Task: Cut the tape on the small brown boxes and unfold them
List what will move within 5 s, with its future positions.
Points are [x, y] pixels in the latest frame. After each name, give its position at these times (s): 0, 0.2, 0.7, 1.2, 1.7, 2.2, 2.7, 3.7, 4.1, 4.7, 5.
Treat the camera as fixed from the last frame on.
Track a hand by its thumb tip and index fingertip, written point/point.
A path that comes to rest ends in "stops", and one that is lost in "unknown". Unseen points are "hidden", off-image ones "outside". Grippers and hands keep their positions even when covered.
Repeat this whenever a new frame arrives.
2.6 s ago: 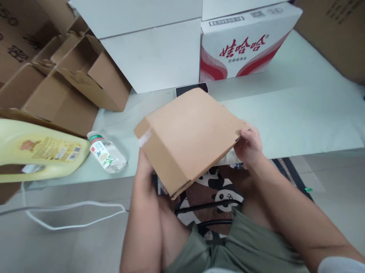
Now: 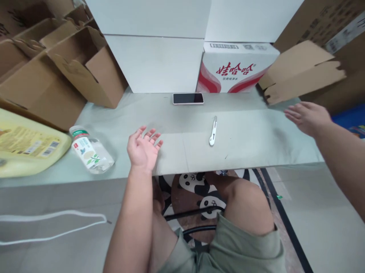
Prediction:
small brown cardboard box: [299, 72] [274, 80] stops
small brown cardboard box: [90, 68] [90, 68] [90, 68] [93, 74] [173, 142] [184, 136] [184, 138] [175, 120] [189, 123] [184, 132] [183, 133]
left hand: [139, 130]/[145, 129] [135, 131]/[143, 129] [104, 141]/[113, 139] [106, 144]/[109, 144] [97, 151]/[110, 135] [141, 135]/[155, 138] [155, 135]/[140, 123] unknown
right hand: [286, 106]/[290, 106] [260, 116]/[259, 114] [157, 113]/[153, 110] [88, 86]/[89, 88] [203, 130]/[197, 135] [228, 157]/[203, 135] [213, 150]/[227, 121] [206, 149]/[201, 127] [210, 154]/[208, 130] [203, 152]/[195, 143] [204, 153]/[194, 145]

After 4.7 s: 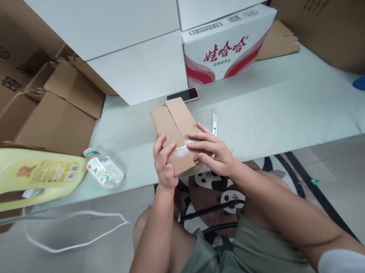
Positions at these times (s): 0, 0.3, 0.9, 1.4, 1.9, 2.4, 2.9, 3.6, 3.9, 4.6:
small brown cardboard box: [178, 135] [177, 136] [175, 139] [171, 142] [173, 139] [173, 139] [174, 140] [173, 137] [172, 132] [171, 129]
white utility knife: [214, 123] [214, 123] [215, 126] [223, 123] [233, 165] [226, 175] [220, 176] [239, 186] [245, 161] [221, 122]
left hand: [166, 165]/[174, 144] [164, 164]/[173, 145] [165, 165]/[173, 146] [166, 165]/[172, 146] [177, 161]/[179, 143] [178, 161]/[179, 143] [179, 161]/[180, 143] [171, 155]/[174, 140] [165, 153]/[166, 139] [130, 148]/[143, 143]
right hand: [197, 155]/[185, 148] [197, 156]/[185, 149] [211, 138]/[212, 134] [214, 147]/[214, 123] [231, 176]/[216, 169] [216, 174]/[208, 177] [211, 171]/[205, 178] [225, 179]/[220, 182] [243, 169]/[228, 160] [210, 145]/[214, 127]

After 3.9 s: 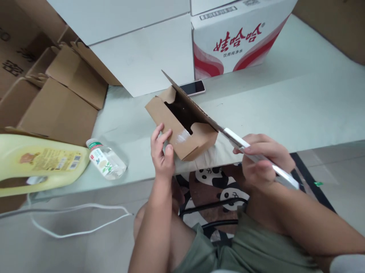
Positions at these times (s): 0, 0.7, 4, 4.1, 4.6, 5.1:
small brown cardboard box: [182, 121] [176, 120] hidden [179, 120] [201, 127] [205, 118]
white utility knife: [259, 157] [228, 117] hidden hidden hidden hidden
left hand: [170, 146]/[171, 132] [133, 139]/[146, 135] unknown
right hand: [258, 165]/[240, 155] [215, 141]/[220, 122] [243, 108]/[224, 112] [240, 108]/[222, 113] [228, 121]/[222, 121] [238, 115]/[229, 115]

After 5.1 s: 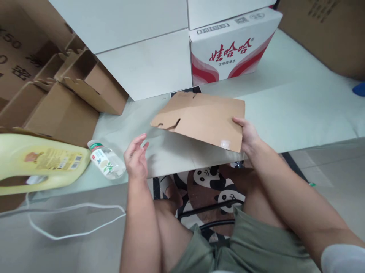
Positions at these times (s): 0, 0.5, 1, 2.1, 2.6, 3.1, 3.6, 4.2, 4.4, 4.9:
small brown cardboard box: [202, 121] [342, 87] [282, 45] stops
small brown cardboard box: [96, 83] [96, 83] [96, 83] [96, 83] [98, 84] [168, 124] [173, 126] [176, 126] [177, 131] [171, 127]
white utility knife: hidden [219, 128] [219, 128] [128, 113] [96, 91] [192, 105] [210, 133] [215, 118] [211, 125] [223, 128]
left hand: [144, 148]/[145, 138] [151, 143]/[151, 138] [156, 140]/[157, 138] [107, 162]/[115, 157] [107, 158]/[114, 153] [97, 158]/[101, 150] [131, 147]/[141, 138] [147, 140]/[127, 130] [148, 143]/[125, 128] [140, 140]/[140, 131]
right hand: [231, 118]/[224, 118] [326, 125]/[337, 134] [288, 79]/[292, 80] [134, 116]/[133, 111] [107, 96]/[105, 91] [185, 104]/[175, 98] [207, 128]/[195, 126] [200, 127]/[214, 94] [200, 130]/[205, 102] [212, 123]/[208, 114]

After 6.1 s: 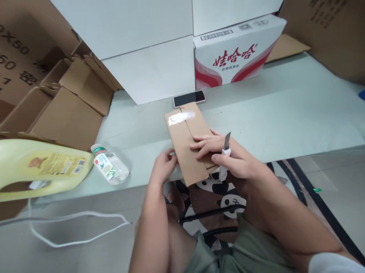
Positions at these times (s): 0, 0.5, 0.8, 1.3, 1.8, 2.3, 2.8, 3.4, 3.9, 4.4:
small brown cardboard box: [192, 143] [186, 165] [187, 165] [198, 168] [198, 169] [199, 169] [199, 168] [199, 168] [195, 166] [169, 142]
white utility knife: [225, 157] [248, 141] [229, 140] [266, 135] [216, 159] [211, 157] [233, 158] [219, 156] [269, 136] [225, 121]
left hand: [180, 152]/[177, 146] [160, 150]/[157, 139] [161, 149]/[160, 139] [173, 151]/[171, 140] [177, 153]/[174, 141] [177, 153]/[175, 141] [176, 153]/[170, 139] [177, 153]/[169, 139] [157, 148]/[158, 142] [138, 147]/[135, 142]
right hand: [210, 159]/[200, 165] [239, 127]/[232, 138] [221, 134]/[232, 130] [252, 117]/[231, 122] [193, 157]/[192, 149] [190, 154]/[190, 149] [206, 150]/[205, 154] [197, 151]/[195, 151] [250, 120]/[245, 120] [223, 132]/[219, 125]

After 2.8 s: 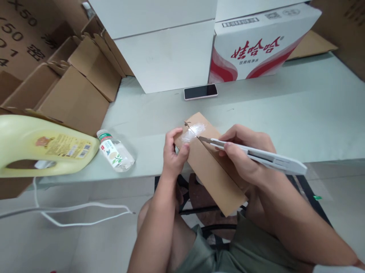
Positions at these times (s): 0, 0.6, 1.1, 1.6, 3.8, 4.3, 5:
small brown cardboard box: [213, 162] [216, 161] [211, 160] [185, 132] [200, 147] [217, 177] [210, 153]
white utility knife: [254, 155] [236, 151] [301, 134] [238, 117] hidden hidden hidden
left hand: [188, 144]/[181, 130] [189, 144]/[180, 130] [168, 138]/[168, 132] [148, 135]/[144, 130] unknown
right hand: [223, 144]/[221, 148] [213, 144]/[210, 144] [284, 113]/[272, 115] [234, 129]/[231, 121] [256, 125]/[249, 128] [231, 138]/[234, 134] [255, 112]/[236, 123]

